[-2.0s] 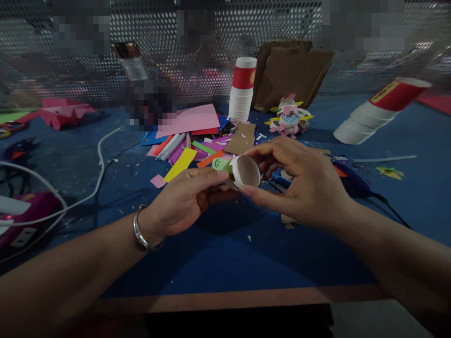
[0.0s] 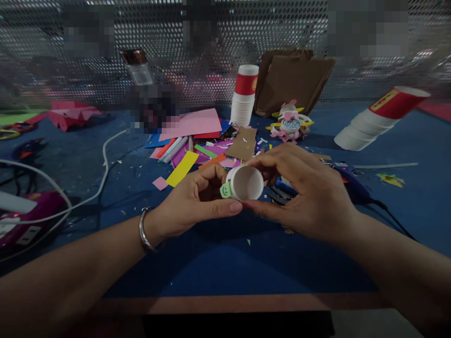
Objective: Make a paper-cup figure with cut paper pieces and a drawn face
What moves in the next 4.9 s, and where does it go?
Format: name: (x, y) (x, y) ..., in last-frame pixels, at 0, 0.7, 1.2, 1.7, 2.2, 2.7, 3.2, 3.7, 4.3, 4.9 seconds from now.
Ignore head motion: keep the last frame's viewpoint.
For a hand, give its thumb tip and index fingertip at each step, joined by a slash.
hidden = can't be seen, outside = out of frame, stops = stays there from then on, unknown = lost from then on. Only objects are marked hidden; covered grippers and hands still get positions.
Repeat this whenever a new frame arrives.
white paper cup base with green smiley strip: (245, 183) (237, 187) (235, 184) (235, 183) (235, 185) (232, 184) (233, 184) (230, 173) (229, 183) (235, 183)
left hand: (248, 209)/(229, 190) (244, 186)/(226, 188) (242, 195)/(221, 184) (241, 197)/(220, 183) (244, 192)/(236, 177) (241, 187)/(235, 172) (239, 186)/(233, 173) (232, 179)/(217, 162) (236, 184)/(226, 162) (243, 200)/(238, 168)
right hand: (241, 201)/(245, 171) (241, 200)/(234, 178) (248, 190)/(244, 184) (249, 186)/(253, 186) (245, 188)/(251, 177) (254, 173)/(256, 174) (254, 177)/(257, 184) (253, 174)/(258, 181) (231, 203)/(229, 171) (243, 198)/(238, 172)

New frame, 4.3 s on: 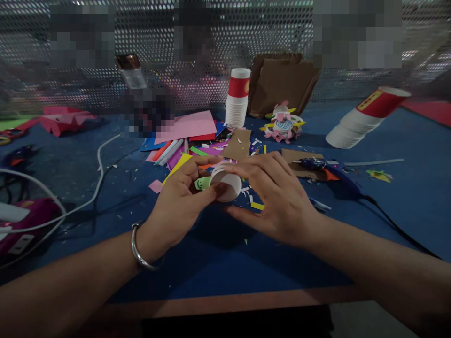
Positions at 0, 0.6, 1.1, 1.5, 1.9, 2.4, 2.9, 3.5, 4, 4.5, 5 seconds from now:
white paper cup base with green smiley strip: (225, 184) (230, 183) (231, 186) (224, 185) (226, 187) (227, 188) (228, 189) (228, 191) (229, 193) (227, 190) (225, 189)
left hand: (231, 184)/(221, 163) (238, 200)/(233, 168) (239, 208)/(229, 180) (237, 207)/(222, 180) (238, 208)/(225, 183) (240, 212)/(227, 183) (241, 214)/(229, 185) (242, 218)/(230, 185) (243, 219)/(231, 187) (245, 212)/(231, 193) (242, 205)/(231, 192)
right hand: (227, 203)/(224, 172) (238, 198)/(232, 172) (237, 201)/(231, 172) (235, 196)/(237, 194) (239, 196)/(243, 199) (239, 198)/(243, 200) (241, 197)/(246, 201) (240, 203)/(246, 203) (240, 205)/(245, 206) (237, 201)/(244, 202) (237, 202)/(240, 199)

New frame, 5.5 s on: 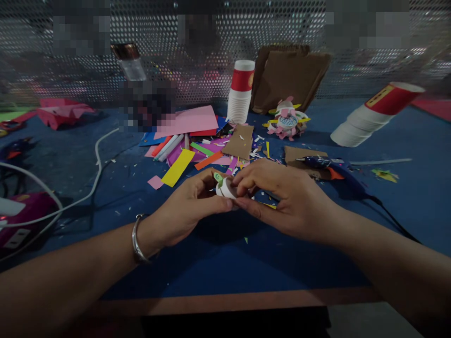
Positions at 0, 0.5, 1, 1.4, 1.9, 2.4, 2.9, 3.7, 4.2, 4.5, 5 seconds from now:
white paper cup base with green smiley strip: (225, 187) (222, 184) (223, 187) (226, 186) (222, 182) (221, 179) (221, 180) (219, 176) (215, 170) (217, 171) (222, 172)
left hand: (238, 204)/(226, 192) (237, 198)/(227, 186) (237, 205)/(230, 189) (238, 204)/(237, 194) (234, 198)/(239, 186) (232, 191)/(232, 184) (232, 191)/(229, 185) (233, 186)/(233, 170) (224, 174)/(214, 159) (224, 173)/(216, 162) (227, 174)/(219, 165)
right hand: (239, 204)/(240, 202) (238, 200)/(236, 195) (237, 201)/(235, 196) (236, 200)/(236, 199) (236, 197)/(230, 195) (238, 194)/(231, 193) (238, 193)/(232, 194) (236, 200)/(228, 198) (242, 177)/(240, 179) (240, 179)/(241, 185) (241, 180)/(241, 185)

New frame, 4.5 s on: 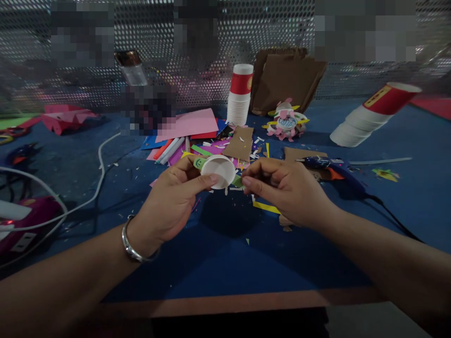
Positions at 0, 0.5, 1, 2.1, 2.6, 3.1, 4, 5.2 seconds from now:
white paper cup base with green smiley strip: (218, 173) (223, 174) (213, 171) (230, 195) stops
large pink paper sheet: (188, 123) (188, 123) (188, 123) (188, 123) (188, 123) (188, 123) (206, 112) (228, 226)
left hand: (225, 175)/(216, 165) (228, 176)/(219, 167) (217, 169)/(213, 165) (230, 193)/(229, 182) unknown
right hand: (240, 181)/(241, 187) (241, 182)/(242, 187) (260, 160)/(258, 164) (270, 164)/(272, 172) (259, 177)/(260, 183) (257, 179)/(258, 185) (260, 176)/(261, 183) (305, 240)/(291, 238)

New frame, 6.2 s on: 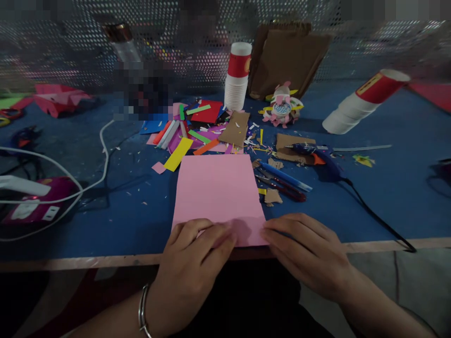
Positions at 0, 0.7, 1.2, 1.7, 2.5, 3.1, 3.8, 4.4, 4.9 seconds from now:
large pink paper sheet: (217, 197) (241, 181) (247, 120) (242, 170) (236, 195) (240, 200) (239, 194) stops
left hand: (222, 245)/(236, 237) (198, 213)/(173, 174) (189, 213)/(168, 193) (228, 235)/(248, 219) (224, 239)/(242, 228) (215, 246)/(228, 239) (211, 228)/(206, 240) (213, 222)/(200, 232) (211, 219)/(199, 227)
right hand: (274, 238)/(261, 235) (291, 206)/(288, 189) (296, 191)/(298, 201) (272, 214)/(272, 221) (289, 229)/(290, 219) (292, 234)/(287, 231) (284, 218)/(290, 222) (282, 214)/(287, 218) (280, 211)/(285, 215)

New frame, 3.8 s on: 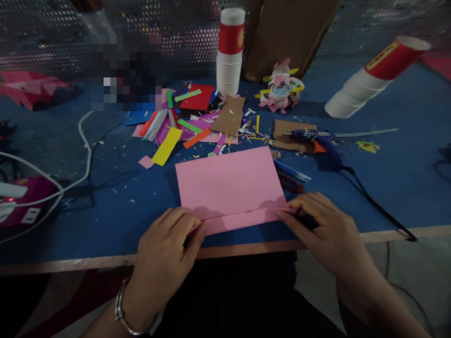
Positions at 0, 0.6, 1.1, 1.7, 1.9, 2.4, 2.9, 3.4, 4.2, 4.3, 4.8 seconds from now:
left hand: (203, 226)/(197, 238) (204, 219)/(192, 230) (202, 216)/(192, 224) (201, 215)/(192, 220) (202, 214)/(192, 222) (191, 221)/(223, 214) (204, 242)/(236, 222) (233, 248)/(246, 218) (235, 249)/(250, 218) (231, 246)/(249, 218) (188, 254)/(203, 229)
right hand: (280, 212)/(286, 216) (278, 208)/(283, 211) (276, 205)/(281, 209) (274, 202)/(279, 206) (274, 202)/(278, 205) (272, 203)/(276, 199) (274, 202)/(276, 194) (279, 210)/(277, 199) (274, 236)/(264, 220) (280, 234)/(272, 217) (289, 232)/(281, 216)

